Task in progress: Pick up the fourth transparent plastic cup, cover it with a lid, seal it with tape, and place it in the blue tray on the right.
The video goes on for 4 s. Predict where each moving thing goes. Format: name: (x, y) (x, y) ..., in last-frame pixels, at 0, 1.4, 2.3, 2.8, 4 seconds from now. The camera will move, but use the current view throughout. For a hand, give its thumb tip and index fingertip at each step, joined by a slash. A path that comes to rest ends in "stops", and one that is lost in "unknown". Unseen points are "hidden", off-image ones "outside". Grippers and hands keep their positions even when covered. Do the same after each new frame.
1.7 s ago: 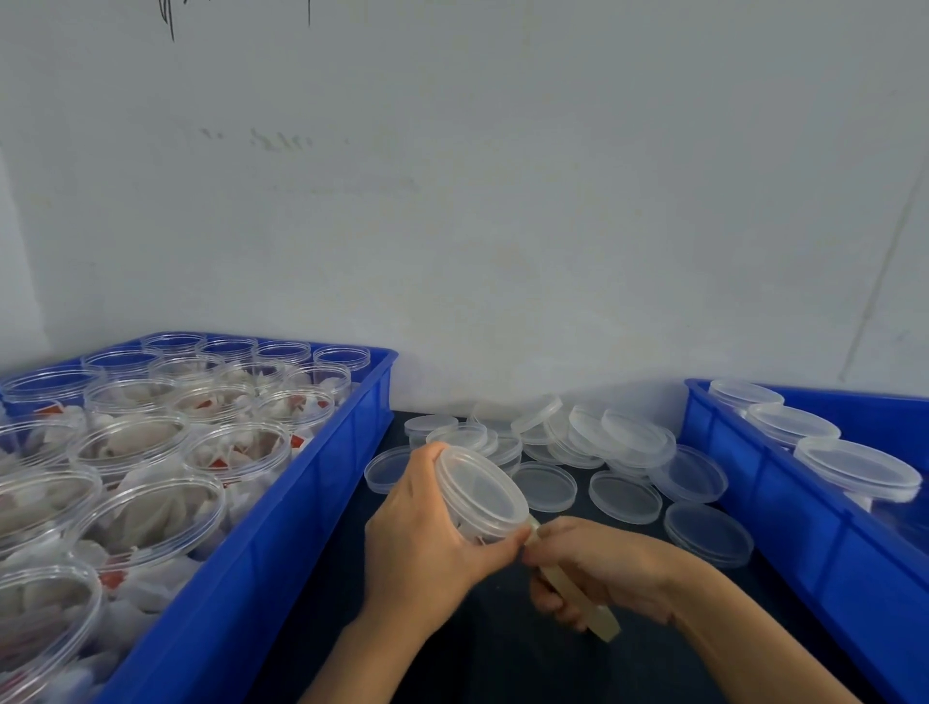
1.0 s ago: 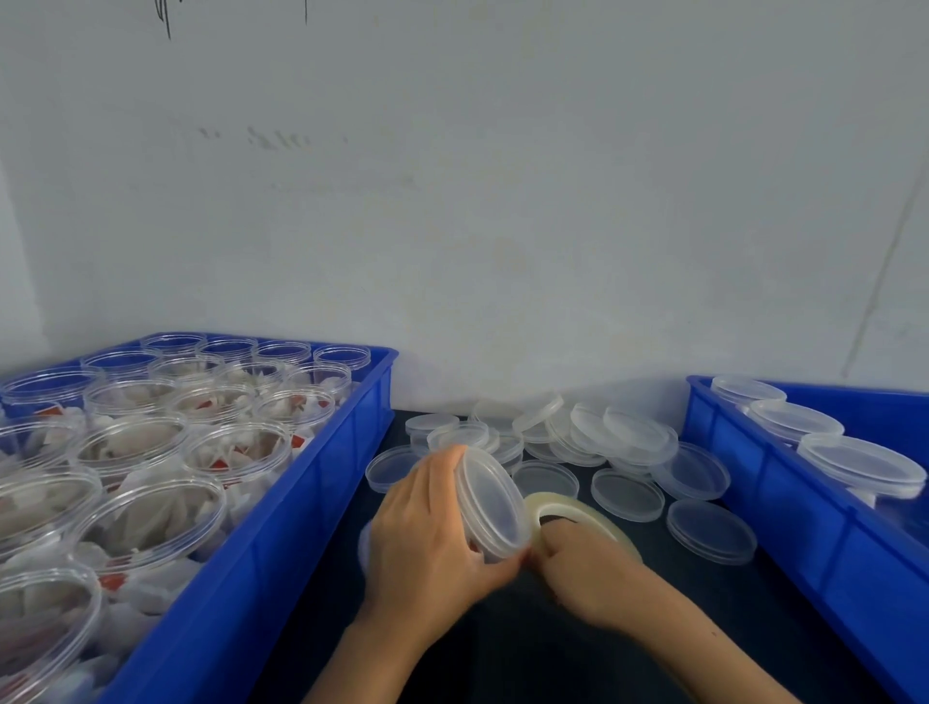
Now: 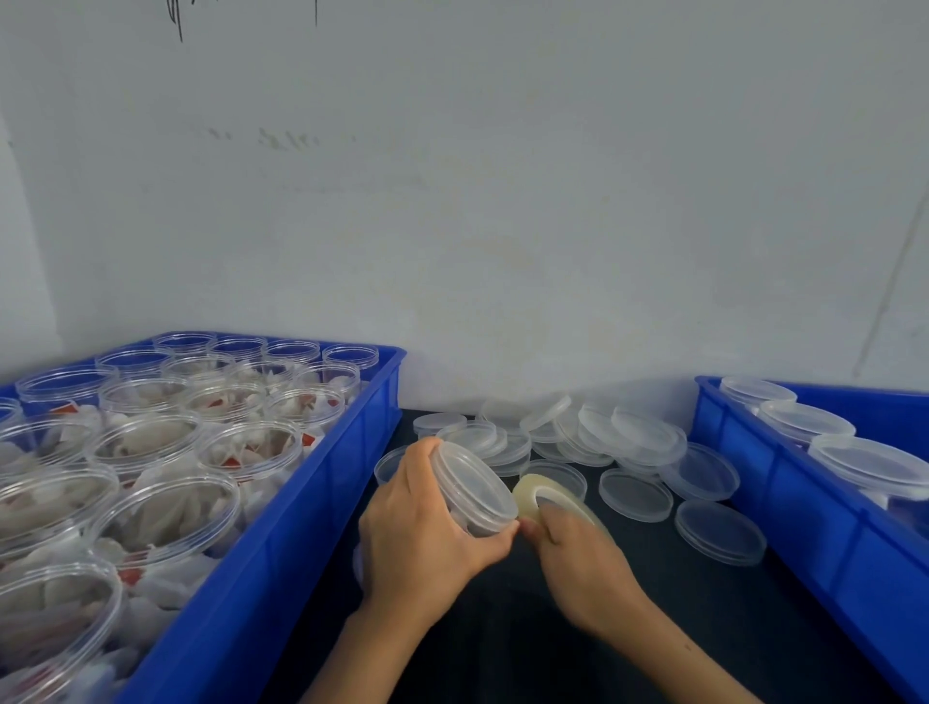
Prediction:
lidded clear plastic cup with sachets: (444, 514) (457, 517) (485, 533) (485, 546) (899, 396)
roll of clear yellowish tape: (560, 518) (557, 536) (603, 536) (593, 547) (593, 547)
left hand: (533, 535)/(444, 447) (535, 553)/(452, 463) (545, 517)/(460, 451) (531, 508)/(462, 456) outside/(782, 301)
right hand: (518, 507)/(539, 544) (534, 518)/(551, 548) (559, 517)/(593, 562) (543, 478)/(520, 451) outside/(872, 285)

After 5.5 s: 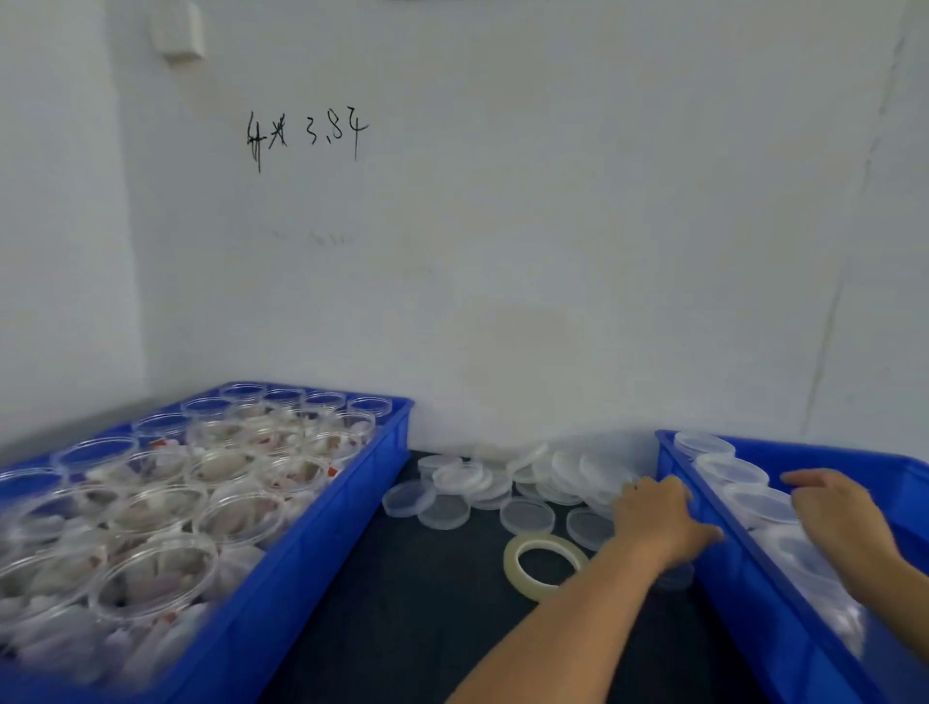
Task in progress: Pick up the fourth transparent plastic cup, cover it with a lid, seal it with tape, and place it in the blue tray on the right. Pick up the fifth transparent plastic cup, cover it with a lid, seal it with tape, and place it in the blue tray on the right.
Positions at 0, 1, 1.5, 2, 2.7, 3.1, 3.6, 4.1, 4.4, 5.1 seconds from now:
clear plastic cup with sachets: (157, 610) (157, 610) (180, 601) (310, 452) (471, 532) (503, 528) (509, 525) (496, 531) (488, 528) (477, 530)
round translucent plastic lid: (672, 572) (672, 572) (672, 572) (672, 572) (672, 572) (672, 572) (652, 557) (649, 553) (611, 508) (525, 502)
left hand: (717, 529)/(680, 500) (193, 521)/(199, 501) (164, 532)/(176, 526) (289, 353)/(314, 370) (504, 556)/(441, 489) (525, 560)/(477, 471) (532, 560)/(489, 471) (512, 567)/(468, 501) (505, 561)/(468, 500) (500, 574)/(445, 489)
right hand: (813, 508)/(785, 481) (218, 526)/(192, 515) (160, 618)/(170, 602) (318, 429)/(328, 423) (576, 538)/(560, 537) (616, 545)/(610, 558) (631, 556)/(640, 541) (617, 550)/(664, 532) (585, 507)/(625, 497) (504, 497)/(515, 479)

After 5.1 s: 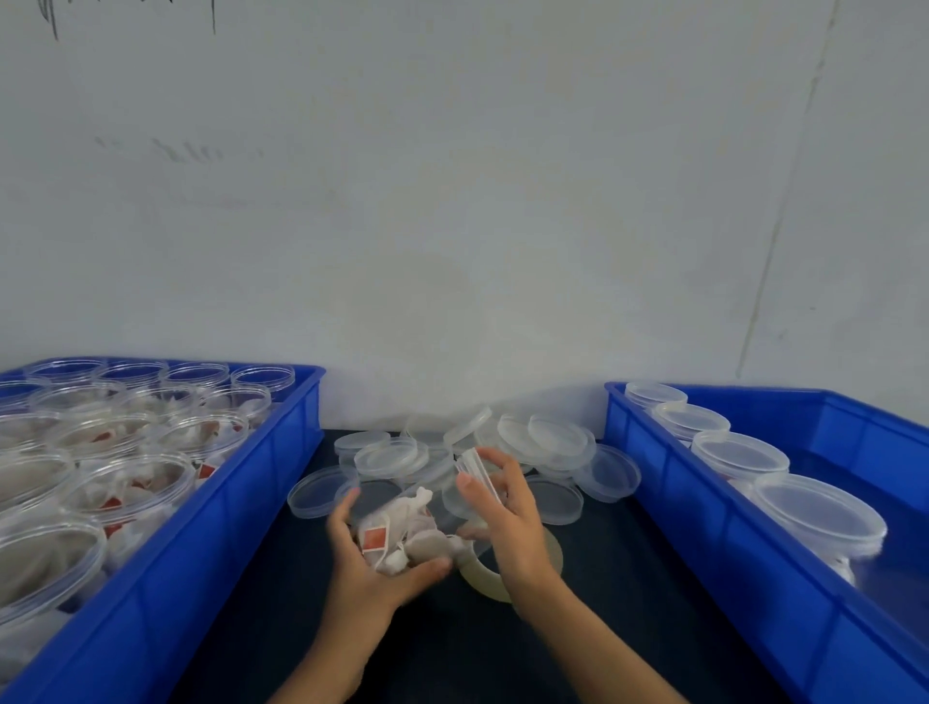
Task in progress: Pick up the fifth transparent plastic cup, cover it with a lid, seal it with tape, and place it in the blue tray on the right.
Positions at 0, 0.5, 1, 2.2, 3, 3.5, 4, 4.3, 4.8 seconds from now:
roll of clear yellowish tape: (509, 560) (509, 560) (509, 560) (509, 560) (509, 560) (509, 550) (513, 533) (488, 539) (486, 544)
clear plastic cup with sachets: (418, 523) (406, 530) (404, 528) (408, 512) (398, 531) (402, 529) (393, 532) stops
round translucent plastic lid: (480, 482) (461, 484) (464, 481) (467, 474) (398, 470) (401, 480) (393, 483) stops
left hand: (454, 579)/(373, 476) (396, 514)/(415, 492) (414, 508)/(397, 487) (436, 524)/(378, 480) (437, 575)/(374, 517) (444, 582)/(376, 510) (462, 569)/(472, 533) (499, 581)/(499, 521) (468, 563)/(474, 559)
right hand: (453, 478)/(465, 453) (458, 483)/(444, 440) (463, 475)/(442, 439) (451, 436)/(430, 448) (519, 520)/(509, 536) (465, 576)/(479, 566) (505, 514)/(518, 568) (491, 539)/(480, 574) (463, 572)/(466, 587)

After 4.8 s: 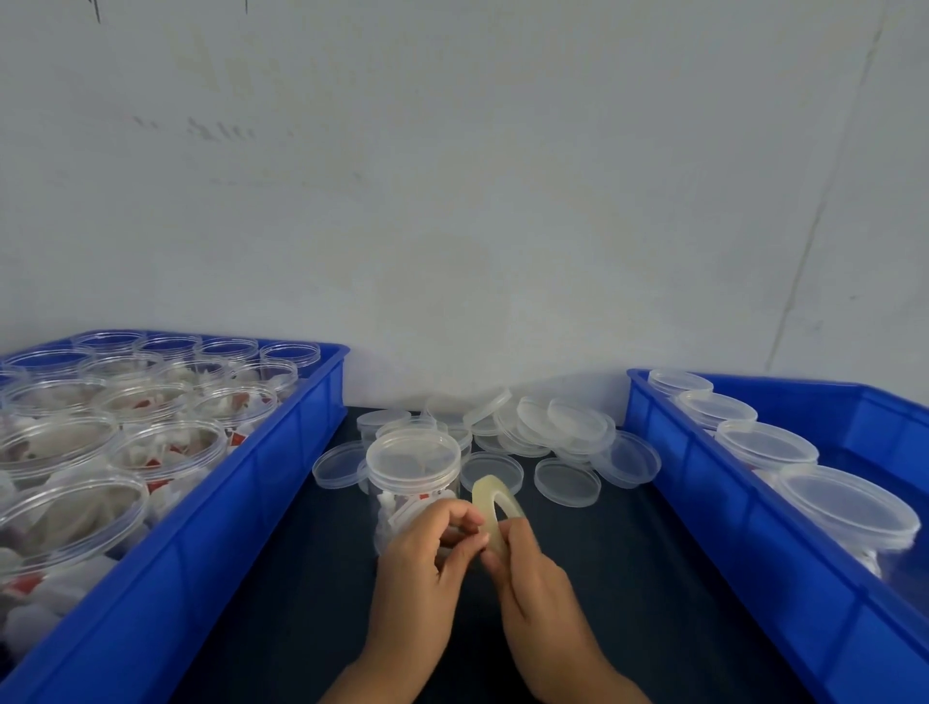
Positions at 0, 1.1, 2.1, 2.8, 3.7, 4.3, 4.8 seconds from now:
roll of clear yellowish tape: (502, 520) (509, 530) (508, 533) (504, 534) (536, 523) (553, 553) (550, 568)
clear plastic cup with sachets: (414, 501) (414, 501) (414, 501) (414, 501) (448, 536) (466, 548) (467, 546)
round translucent plastic lid: (414, 454) (414, 454) (414, 454) (414, 454) (451, 464) (475, 474) (479, 475)
left hand: (484, 536)/(491, 532) (476, 534)/(483, 533) (467, 538)/(475, 544) (472, 530)/(470, 505) (477, 530)/(430, 444) (515, 540)/(449, 436) (520, 539)/(458, 438)
right hand: (479, 545)/(482, 558) (475, 554)/(478, 557) (470, 554)/(480, 563) (478, 543)/(485, 512) (497, 511)/(505, 538) (496, 496)/(518, 527) (496, 499)/(505, 527)

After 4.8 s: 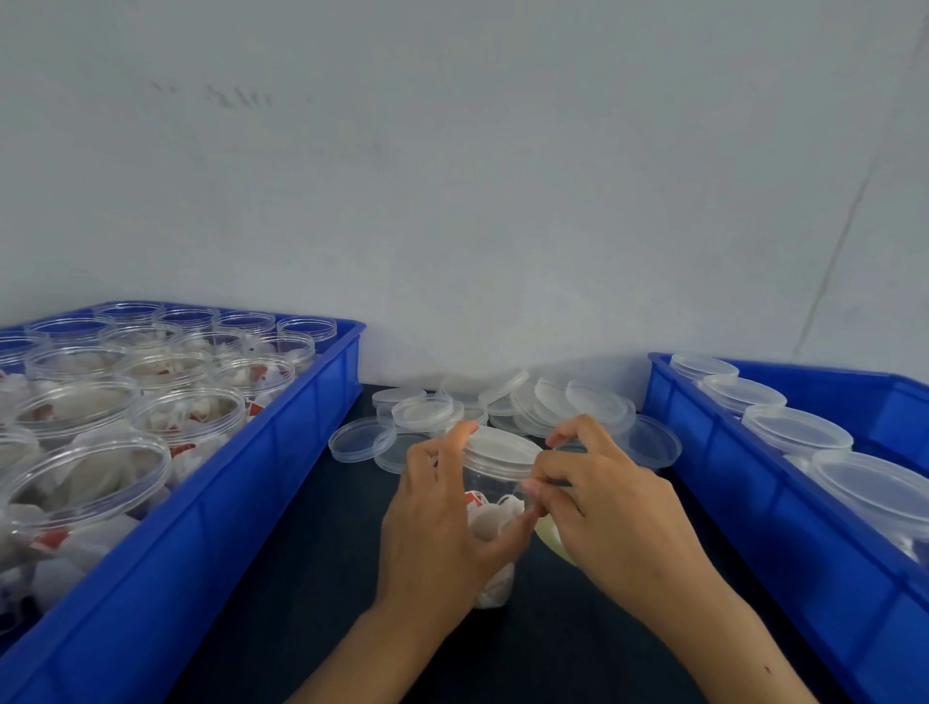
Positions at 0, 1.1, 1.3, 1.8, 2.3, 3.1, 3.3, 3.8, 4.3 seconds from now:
roll of clear yellowish tape: (578, 543) (587, 555) (583, 566) (547, 543) (568, 475) (564, 481) (562, 479) (552, 484) (541, 489)
clear plastic cup with sachets: (489, 520) (491, 519) (488, 516) (447, 508) (437, 518) (455, 539) (452, 539) (467, 527) (445, 527)
round translucent plastic lid: (501, 450) (500, 452) (495, 454) (462, 446) (453, 444) (472, 459) (471, 458) (485, 451) (452, 448)
left hand: (544, 515)/(480, 412) (558, 517)/(493, 425) (536, 510)/(483, 440) (510, 492)/(436, 414) (488, 474)/(436, 421) (488, 480)/(437, 425) (489, 475)/(438, 429) (467, 445)/(464, 404) (500, 465)/(446, 438)
right hand: (519, 474)/(527, 503) (520, 469)/(536, 509) (516, 474)/(535, 517) (525, 492)/(515, 466) (529, 470)/(548, 510) (530, 465)/(541, 475) (527, 464)/(539, 465) (533, 462)/(524, 407) (500, 478)/(501, 422)

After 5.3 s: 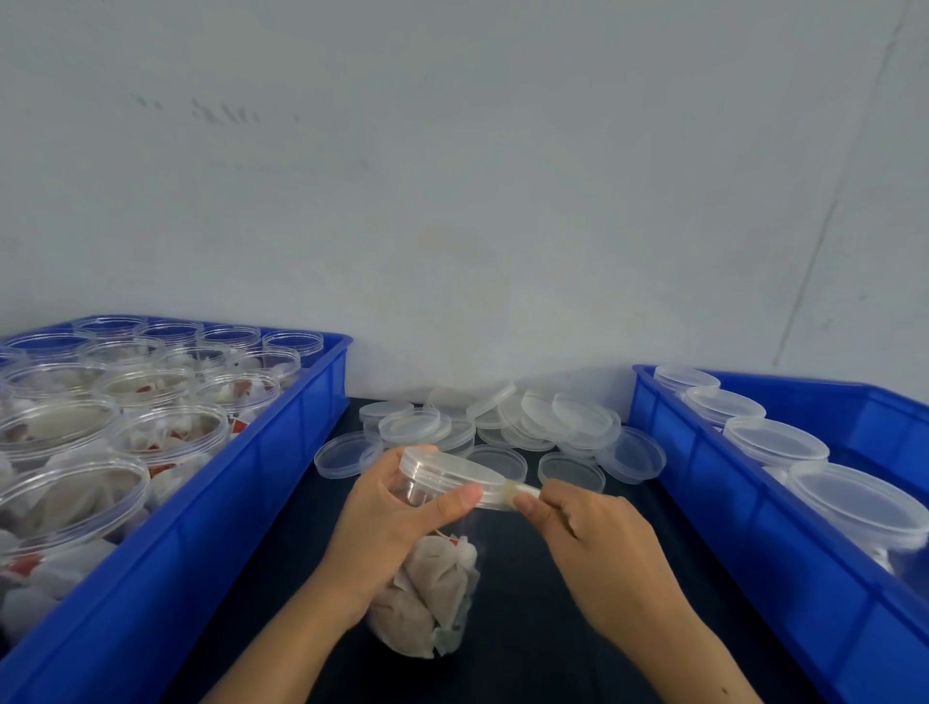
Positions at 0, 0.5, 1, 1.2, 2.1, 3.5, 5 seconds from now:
left hand: (474, 504)/(445, 445) (473, 499)/(431, 454) (458, 471)/(451, 433) (510, 521)/(442, 434) (483, 533)/(455, 458) (480, 497)/(447, 470) (484, 522)/(434, 451)
right hand: (517, 489)/(537, 527) (526, 503)/(534, 524) (507, 486)/(531, 520) (505, 490)/(528, 533) (518, 493)/(528, 491) (508, 491)/(495, 437) (500, 497)/(491, 443)

